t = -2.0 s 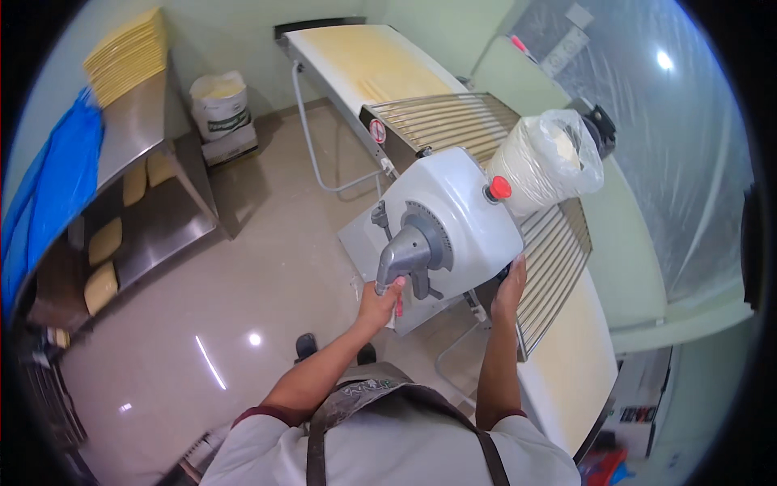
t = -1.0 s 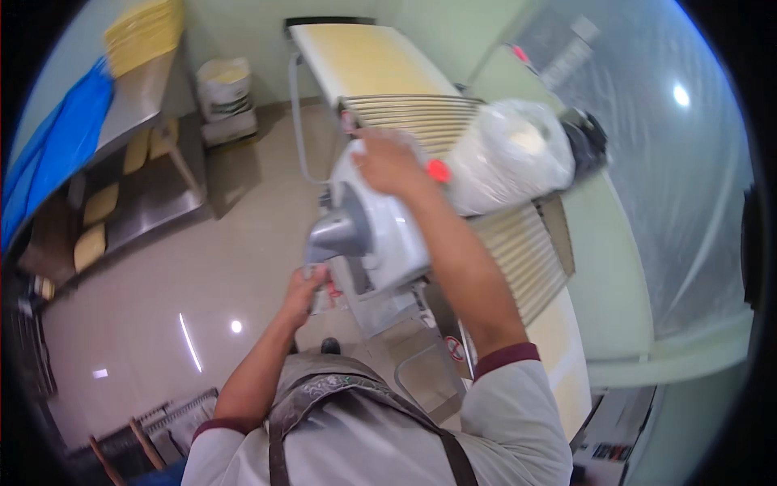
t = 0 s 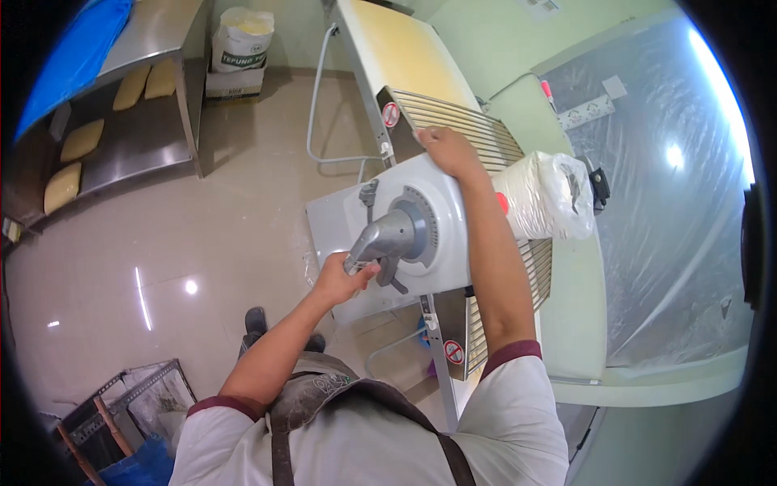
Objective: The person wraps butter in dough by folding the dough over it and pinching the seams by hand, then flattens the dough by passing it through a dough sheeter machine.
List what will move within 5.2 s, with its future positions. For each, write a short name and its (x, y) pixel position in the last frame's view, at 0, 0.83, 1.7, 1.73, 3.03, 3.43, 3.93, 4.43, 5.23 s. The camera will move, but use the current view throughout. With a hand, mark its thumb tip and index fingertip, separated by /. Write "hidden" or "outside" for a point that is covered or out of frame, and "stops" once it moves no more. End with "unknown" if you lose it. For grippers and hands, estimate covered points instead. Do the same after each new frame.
grey sheeter adjustment lever: (379, 238) (368, 237) (365, 235) (365, 234) (367, 234) (370, 236) (374, 239) (362, 228) (356, 217)
left hand: (379, 265)/(367, 272) (350, 252)/(341, 266) (365, 257)/(354, 252) (361, 256)/(351, 252) (363, 253)/(350, 257) (362, 257)/(353, 260) (366, 259)/(355, 256) (350, 248)/(339, 244) (334, 212)/(314, 202)
right hand: (416, 130)/(426, 135) (478, 265)/(489, 241) (485, 263)/(493, 237) (473, 256)/(482, 230) (411, 139)/(417, 138) (418, 140)/(421, 142) (414, 136)/(426, 144) (409, 137)/(419, 126) (488, 407)/(499, 405)

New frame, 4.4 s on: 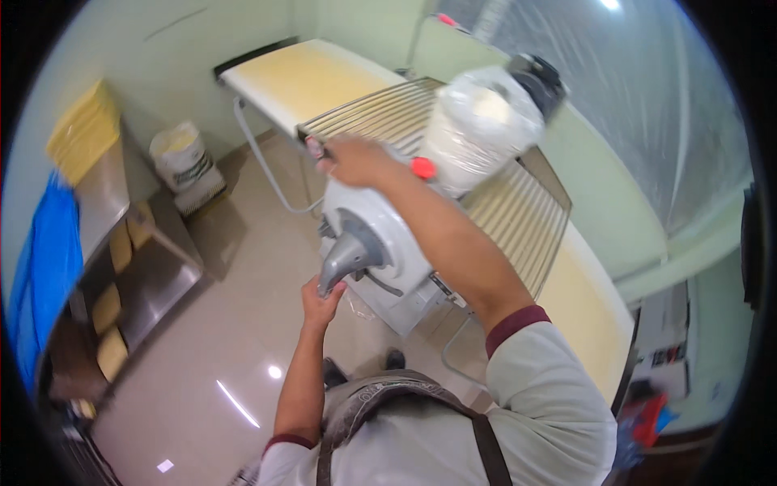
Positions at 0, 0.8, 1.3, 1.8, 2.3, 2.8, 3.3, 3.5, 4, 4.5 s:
grey sheeter adjustment lever: (341, 260) (326, 256) (293, 263) (329, 263) (339, 259) (343, 260) (344, 261) (346, 259) (349, 261) (345, 251)
pale yellow dough sheet: (568, 298) (568, 298) (534, 250) (481, 235) (319, 88) stops
left hand: (346, 279)/(338, 281) (310, 261)/(297, 259) (283, 265)/(276, 261) (315, 271)/(301, 271) (331, 268)/(317, 270) (351, 279)/(341, 280) (353, 277)/(342, 278) (353, 277)/(341, 276) (351, 288)/(344, 281) (282, 146)/(284, 135)
right hand: (327, 164)/(334, 147) (571, 347)/(582, 340) (534, 302)/(540, 286) (497, 304)/(490, 289) (501, 267)/(507, 252) (480, 221)/(460, 211) (486, 221)/(468, 218) (481, 223)/(467, 217) (469, 213)/(469, 200) (499, 238)/(486, 235)

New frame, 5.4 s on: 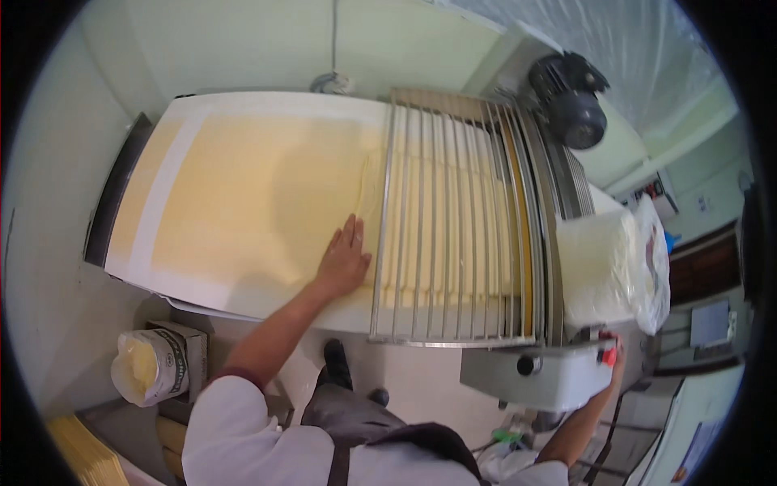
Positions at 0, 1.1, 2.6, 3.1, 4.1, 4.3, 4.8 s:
pale yellow dough sheet: (431, 231) (631, 300) stops
left hand: (364, 249)/(357, 216) (512, 408)/(503, 406) (514, 401)/(506, 406) (515, 401)/(505, 405) (494, 426)/(476, 416) (389, 448)/(373, 442) (279, 360)/(268, 345)
right hand: (621, 339)/(609, 333) (591, 377)/(591, 372) (522, 395)/(509, 362) (567, 391)/(578, 359) (539, 381)/(528, 367) (543, 380)/(535, 366) (572, 372)/(581, 364)

